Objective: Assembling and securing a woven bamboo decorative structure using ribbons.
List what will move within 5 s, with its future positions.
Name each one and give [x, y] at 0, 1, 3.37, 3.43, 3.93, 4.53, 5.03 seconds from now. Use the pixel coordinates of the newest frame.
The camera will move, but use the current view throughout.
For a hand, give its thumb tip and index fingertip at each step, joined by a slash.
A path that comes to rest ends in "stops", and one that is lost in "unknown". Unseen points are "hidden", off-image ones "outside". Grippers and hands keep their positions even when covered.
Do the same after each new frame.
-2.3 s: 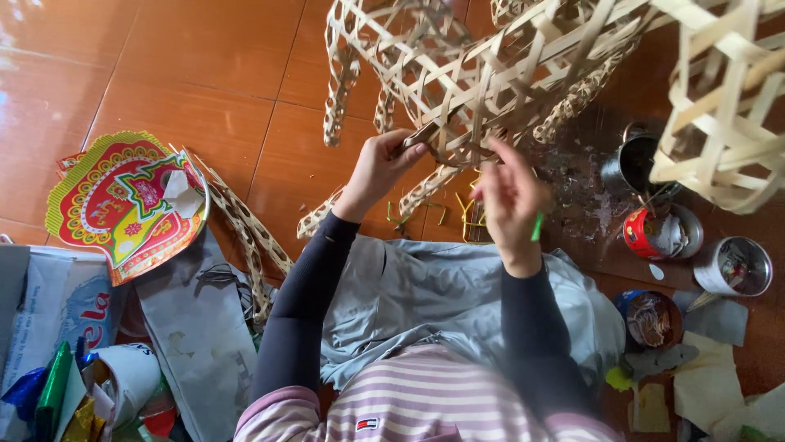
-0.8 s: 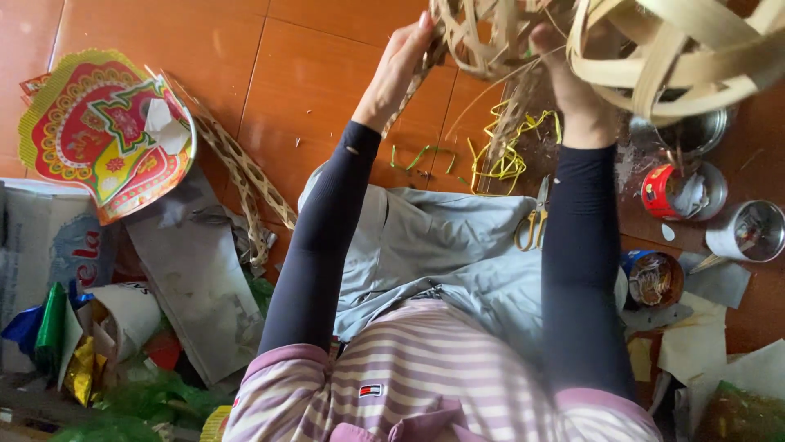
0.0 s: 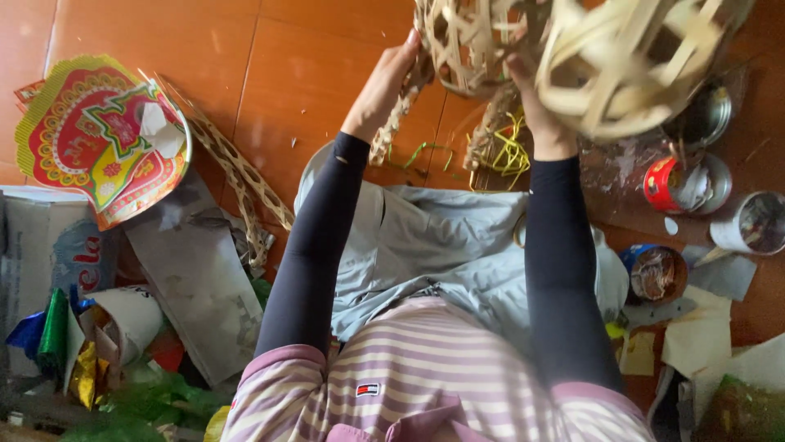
woven bamboo horse frame: [485, 37] [442, 3] [463, 56] [460, 56] [435, 36] [152, 47] [185, 38]
green ribbon strip: [423, 151] [423, 151] [423, 151] [423, 151] [423, 151] [397, 150] [305, 244]
left hand: [414, 40]/[436, 71] [380, 29]/[412, 66] [402, 34]/[426, 68] [401, 32]/[425, 65] [372, 18]/[396, 27] [153, 34]/[174, 36] [211, 89]/[243, 115]
right hand: [534, 47]/[523, 26] [470, 42]/[471, 34] [551, 30]/[553, 28] unknown

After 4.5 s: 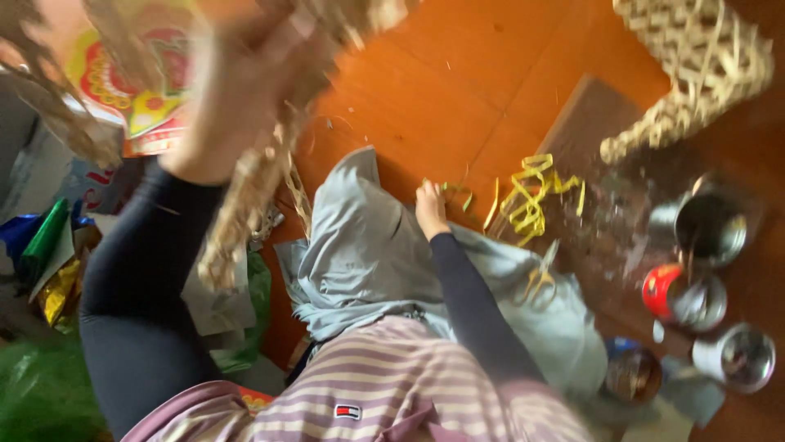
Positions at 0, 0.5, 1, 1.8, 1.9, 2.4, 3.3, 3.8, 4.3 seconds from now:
woven bamboo horse frame: [288, 49] [319, 49] [355, 176] [391, 179] [391, 181] [394, 186] [392, 184] [386, 185] [394, 176]
green ribbon strip: [449, 189] [340, 251] [384, 250] [472, 250] [471, 249] [459, 240] [437, 268] [426, 283] [441, 227]
left hand: [294, 39]/[310, 45] [324, 97]/[340, 125] [380, 196]/[382, 219] [409, 220]/[417, 222] [411, 228]/[418, 221] [412, 233]/[415, 222] [413, 236]/[416, 219] [412, 235]/[415, 224] [428, 216]/[424, 216]
right hand: [418, 193]/[420, 192] [314, 267]/[314, 263] [401, 286]/[398, 287] [459, 252]/[460, 257] [458, 252]/[460, 258] [451, 243]/[453, 249] [432, 234]/[435, 233] [434, 245]/[427, 234] [449, 226]/[446, 238]

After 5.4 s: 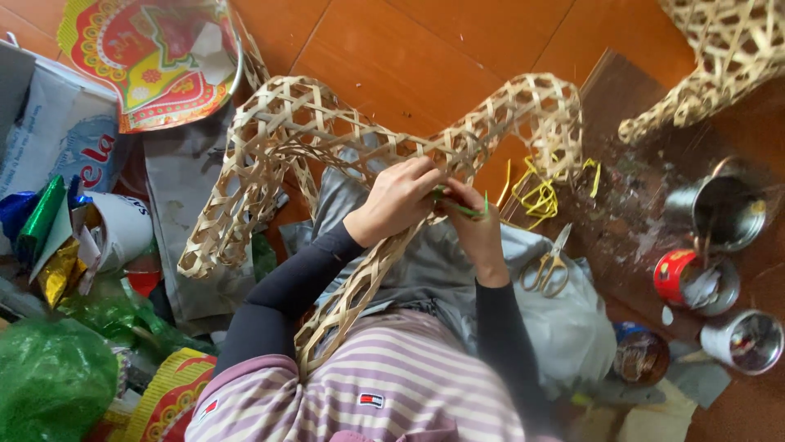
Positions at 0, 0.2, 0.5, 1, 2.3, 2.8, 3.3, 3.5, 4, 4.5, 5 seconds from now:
woven bamboo horse frame: [392, 150] [376, 150] [377, 151] [375, 153] [405, 154] [407, 155] [415, 155] [412, 151] [407, 143] [396, 144] [406, 162]
gold-handled scissors: [549, 264] [549, 264] [549, 264] [549, 264] [549, 264] [549, 264] [549, 264] [549, 264] [569, 232] [557, 274] [464, 259]
green ribbon strip: [459, 205] [431, 213] [424, 183] [418, 145] [468, 183] [459, 197] [450, 210] [439, 208] [390, 160] [416, 155] [463, 202]
left hand: [436, 202]/[435, 187] [423, 205]/[430, 188] [418, 194]/[420, 185] [431, 177]/[435, 187] [433, 204]/[446, 174] [431, 209]/[437, 192] [422, 209]/[423, 200] [435, 215]/[440, 197] [427, 196]/[430, 189] [425, 180]/[432, 172] [462, 227]/[466, 220]
right hand: [444, 202]/[446, 182] [438, 204]/[435, 196] [440, 204]/[442, 204] [454, 189]/[452, 193] [439, 213]/[441, 204] [446, 210]/[440, 208] [468, 214]/[470, 216] [458, 230]/[456, 231] [539, 248]/[558, 230] [533, 264]/[543, 248] [434, 270]/[449, 240]

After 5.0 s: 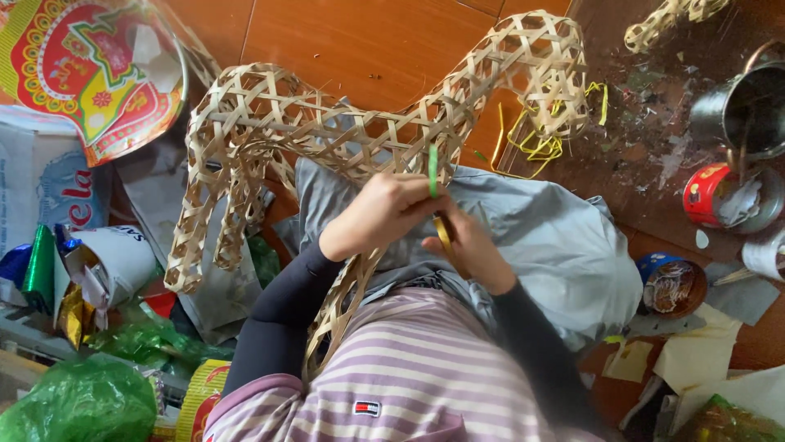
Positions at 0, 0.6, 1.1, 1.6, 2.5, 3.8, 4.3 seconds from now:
woven bamboo horse frame: [362, 141] [354, 125] [348, 138] [338, 122] hidden outside outside
gold-handled scissors: [445, 233] [510, 204] [499, 230] stops
green ribbon strip: [433, 172] [376, 145] [428, 190] [399, 175] hidden [417, 67] [406, 62]
left hand: [438, 199]/[440, 191] [401, 160]/[408, 151] [427, 183]/[433, 176] [425, 113]/[415, 82] unknown
right hand: [423, 244]/[434, 208] [505, 224]/[516, 219] [445, 219]/[440, 213] [561, 206]/[565, 212] [470, 136]/[467, 119] [407, 86]/[414, 80] [461, 83]/[456, 83]

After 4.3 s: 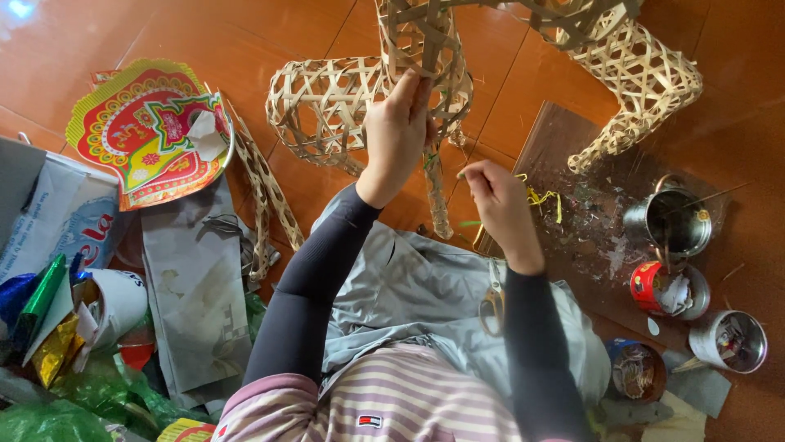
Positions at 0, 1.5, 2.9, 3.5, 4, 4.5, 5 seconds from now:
woven bamboo horse frame: [399, 92] [408, 93] [427, 88] [424, 85] [404, 74] [412, 73] [387, 66]
green ribbon strip: [430, 160] [440, 167] [447, 177] [449, 176] [437, 169] [419, 173] [410, 185]
green ribbon strip: [471, 222] [528, 145] [478, 164] [448, 89] hidden hidden hidden
left hand: [431, 82]/[436, 71] [441, 92]/[446, 93] [432, 78]/[436, 58] [440, 122]/[435, 115] [451, 101]/[454, 81] [446, 102]/[435, 92] [446, 102]/[446, 82]
right hand: [469, 180]/[464, 180] [505, 122]/[505, 129] [468, 81]/[452, 81] [463, 91]/[445, 74] [461, 106]/[463, 97] [452, 101]/[459, 101] [445, 83]/[453, 69]

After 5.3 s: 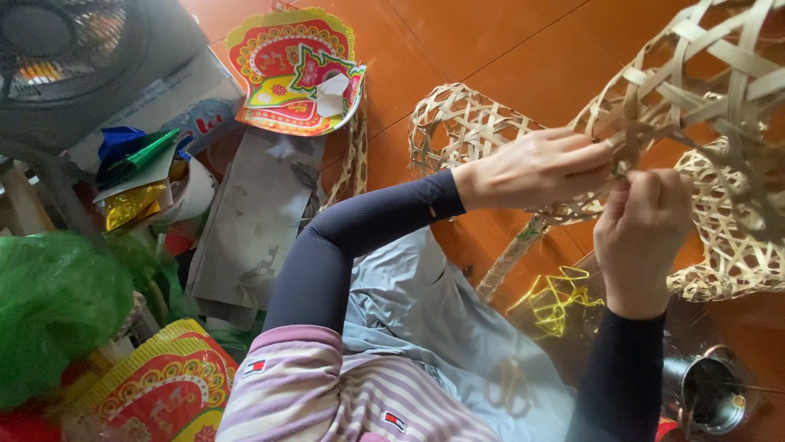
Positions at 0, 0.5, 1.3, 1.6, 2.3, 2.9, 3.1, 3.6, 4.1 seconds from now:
woven bamboo horse frame: [570, 129] [569, 137] [599, 148] [600, 148] [592, 143] [591, 167] [572, 172] [529, 173] [605, 188]
green ribbon strip: [530, 233] [531, 232] [555, 232] [555, 239] [547, 239] [564, 248] [555, 242] [509, 239] [547, 188]
green ribbon strip: hidden hidden [653, 164] hidden hidden [622, 186] [617, 171] [563, 161] [617, 152]
left hand: [594, 184]/[605, 162] [619, 189]/[616, 177] [620, 185]/[636, 168] [609, 192]/[630, 176] [616, 192]/[621, 184] [588, 215]/[608, 202] [550, 233]/[554, 221] [510, 258]/[513, 221] [534, 199]/[561, 181]
right hand: [625, 181]/[631, 198] [658, 189]/[649, 202] [619, 191]/[623, 195] [635, 183]/[644, 173] [620, 185]/[641, 178] [656, 178]/[661, 184] [662, 195]/[667, 194] [562, 237]/[573, 210] [581, 249]/[598, 245]

